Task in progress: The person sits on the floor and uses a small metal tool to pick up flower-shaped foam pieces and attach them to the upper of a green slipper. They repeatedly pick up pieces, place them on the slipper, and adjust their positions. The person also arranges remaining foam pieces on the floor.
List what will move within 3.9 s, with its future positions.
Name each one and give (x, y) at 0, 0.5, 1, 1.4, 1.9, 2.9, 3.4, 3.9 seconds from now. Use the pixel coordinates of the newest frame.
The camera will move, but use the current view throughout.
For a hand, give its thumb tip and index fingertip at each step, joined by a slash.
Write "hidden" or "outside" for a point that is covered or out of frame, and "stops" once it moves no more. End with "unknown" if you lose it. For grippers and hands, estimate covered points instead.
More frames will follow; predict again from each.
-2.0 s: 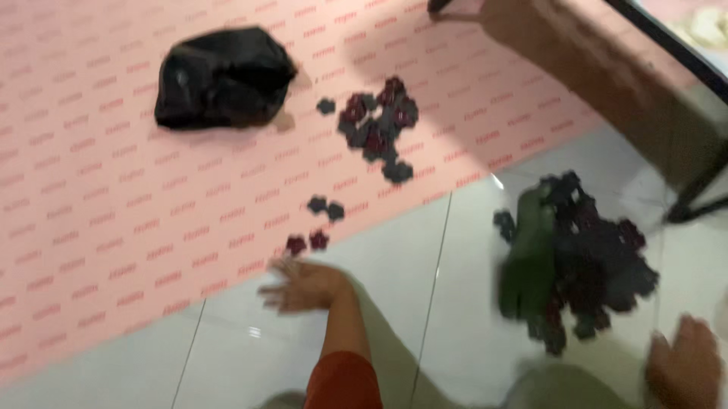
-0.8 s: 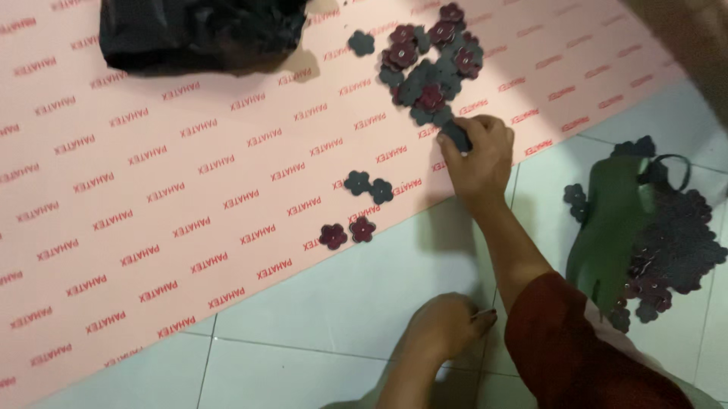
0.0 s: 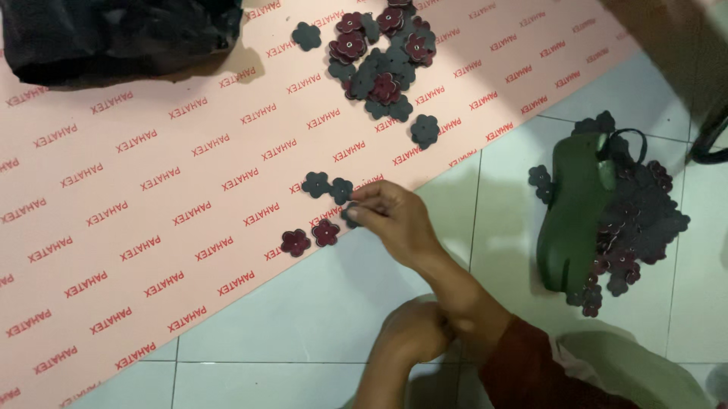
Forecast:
small metal tool: (431, 287) (411, 277) (325, 245) (311, 247) (310, 249) (361, 246) (366, 244) (370, 242)
dark foam flower: (351, 216) (398, 232) (396, 232) (360, 235) (361, 236) (371, 235) (374, 244) (375, 247)
dark foam flower: hidden hidden hidden hidden (422, 128) (404, 230) (394, 247) (392, 248)
left hand: (464, 326)/(452, 330) (420, 276)/(406, 287) (340, 234)/(348, 246) (325, 235)/(335, 238) (326, 235)/(334, 237) (368, 244)/(367, 231) (377, 250)/(369, 237) (379, 253)/(370, 237)
right hand: (356, 214)/(356, 200) (405, 230)/(402, 220) (396, 237)/(401, 232) (370, 242)/(370, 235) (425, 130)/(432, 114) (402, 239)/(400, 230) (399, 259)/(397, 246) (405, 251)/(397, 235)

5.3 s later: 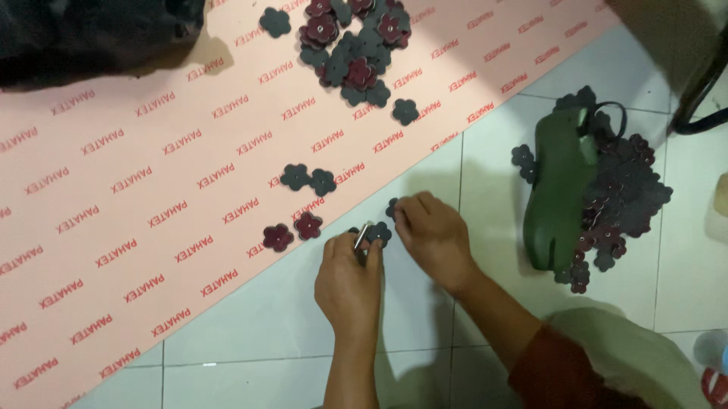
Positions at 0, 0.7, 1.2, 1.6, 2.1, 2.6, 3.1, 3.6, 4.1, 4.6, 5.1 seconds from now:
small metal tool: (362, 237) (351, 236) (357, 237) (330, 243) (215, 305) (232, 306) (236, 302) (238, 301) (239, 301) (229, 304) (223, 306)
dark foam flower: (379, 234) (379, 234) (379, 234) (379, 234) (379, 234) (379, 234) (368, 224) (371, 216) stops
dark foam flower: (405, 111) (405, 111) (404, 112) (426, 168) (411, 185) (414, 188) stops
dark foam flower: hidden hidden hidden hidden hidden (371, 98) (371, 98) (371, 98) (405, 105) (429, 218) (427, 219)
left hand: (378, 243)/(359, 243) (366, 231)/(355, 232) (375, 243)/(357, 243) (341, 232)/(327, 242) (217, 296)/(220, 311) (233, 299)/(229, 309) (236, 297)/(234, 307) (238, 297)/(235, 307) (238, 297)/(236, 307) (230, 299)/(229, 313) (226, 304)/(227, 318)
right hand: (399, 212)/(402, 209) (417, 117)/(427, 113) (406, 122)/(415, 98) (415, 177)/(422, 154) (410, 191)/(412, 186) (417, 189)/(421, 183) (374, 237)/(373, 224) (387, 152)/(392, 146) (395, 116)/(407, 98) (420, 230)/(429, 204) (423, 221)/(428, 215)

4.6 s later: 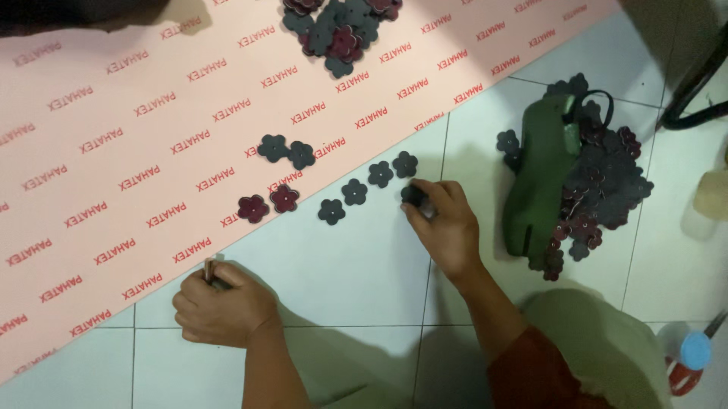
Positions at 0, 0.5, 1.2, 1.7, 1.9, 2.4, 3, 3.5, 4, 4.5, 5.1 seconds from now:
small metal tool: (210, 272) (204, 274) (219, 266) (223, 265) (222, 266) (225, 262) (224, 262) (218, 266) (220, 265) stops
dark foam flower: hidden hidden (346, 43) (348, 40) (350, 47) (318, 146) (372, 174) (382, 225) (382, 205) hidden hidden
dark foam flower: hidden hidden hidden hidden hidden hidden (314, 154) (314, 154) (314, 154) (316, 152) (342, 198)
left hand: (212, 267)/(211, 281) (207, 271)/(208, 286) (222, 261)/(217, 272) (224, 264)/(221, 274) (223, 261)/(220, 271) (226, 260)/(223, 271) (225, 261)/(221, 271) (219, 263)/(217, 273) (220, 265)/(217, 274) (227, 263)/(223, 274) (227, 263)/(224, 273)
right hand: (406, 209)/(416, 183) (410, 200)/(415, 194) (408, 140)/(413, 130) (352, 44)/(372, 33) (357, 54)/(370, 37) (332, 163)/(327, 140) (375, 182)/(378, 159) (394, 230)/(395, 221) (389, 207)/(398, 208) (303, 163)/(317, 136) (364, 203)/(361, 188)

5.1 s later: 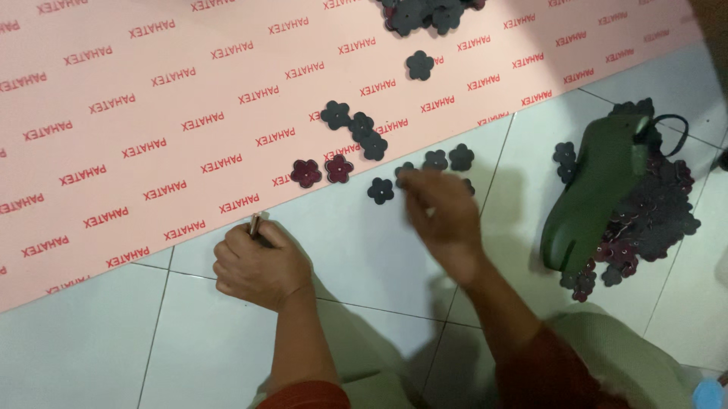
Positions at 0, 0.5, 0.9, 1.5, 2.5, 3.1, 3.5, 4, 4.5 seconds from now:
dark foam flower: (385, 180) (399, 220) (391, 211) (399, 214) stops
dark foam flower: (420, 65) (420, 65) (420, 65) (419, 66) (352, 198) stops
right hand: (408, 190)/(408, 174) (405, 226)/(405, 220) (393, 214)/(399, 214) (408, 84)/(423, 46) (376, 205)/(369, 200) (357, 202)/(357, 200) (361, 202)/(357, 198) (419, 22)/outside (402, 32)/(415, 11)

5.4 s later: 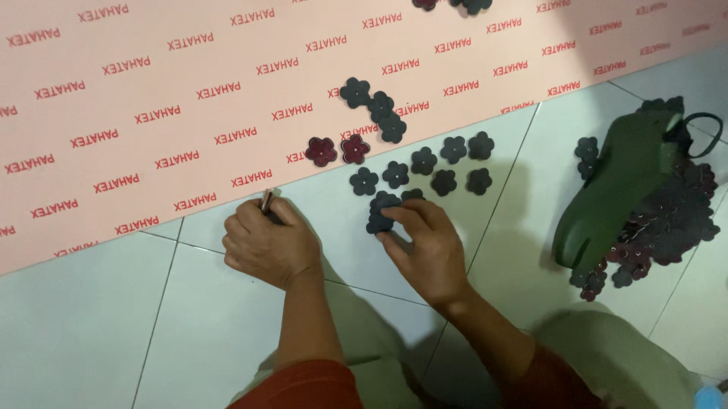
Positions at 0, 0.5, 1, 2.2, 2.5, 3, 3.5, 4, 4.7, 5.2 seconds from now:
dark foam flower: (380, 222) (389, 236) (434, 225) (478, 207) stops
dark foam flower: hidden (382, 209) (382, 209) (383, 210) (385, 230) (439, 217) stops
dark foam flower: hidden hidden hidden hidden hidden (383, 208) (383, 208) (371, 252) (364, 238) (364, 238)
dark foam flower: hidden hidden hidden hidden hidden hidden hidden (383, 204) (383, 204) (367, 210)
right hand: (381, 234)/(389, 206) (397, 244)/(403, 233) (435, 231)/(439, 226) (385, 228)/(389, 201) (384, 233)/(386, 218) (441, 226)/(448, 213) (403, 219)/(410, 204) (378, 259)/(382, 250) (386, 214)/(391, 207) (371, 216)/(372, 211)

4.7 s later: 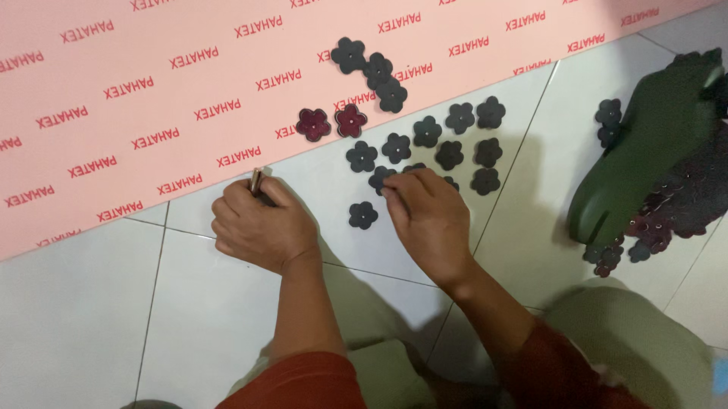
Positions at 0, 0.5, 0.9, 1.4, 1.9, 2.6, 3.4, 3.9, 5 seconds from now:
small metal tool: (256, 182) (257, 183) (254, 185) (251, 193) (252, 196) (257, 197) (255, 196) (255, 196) (249, 198)
dark foam flower: (415, 170) (415, 170) (408, 174) (400, 178) stops
dark foam flower: (382, 180) (365, 187) stops
dark foam flower: hidden hidden hidden hidden outside (454, 41) (425, 171) (411, 170) (417, 173)
right hand: (386, 190)/(391, 182) (370, 193)/(371, 187) (399, 183)/(401, 175) (392, 191)/(394, 177) outside (463, 54)/(470, 40) (437, 171)/(443, 159) (415, 177)/(419, 171) (443, 172)/(445, 155)

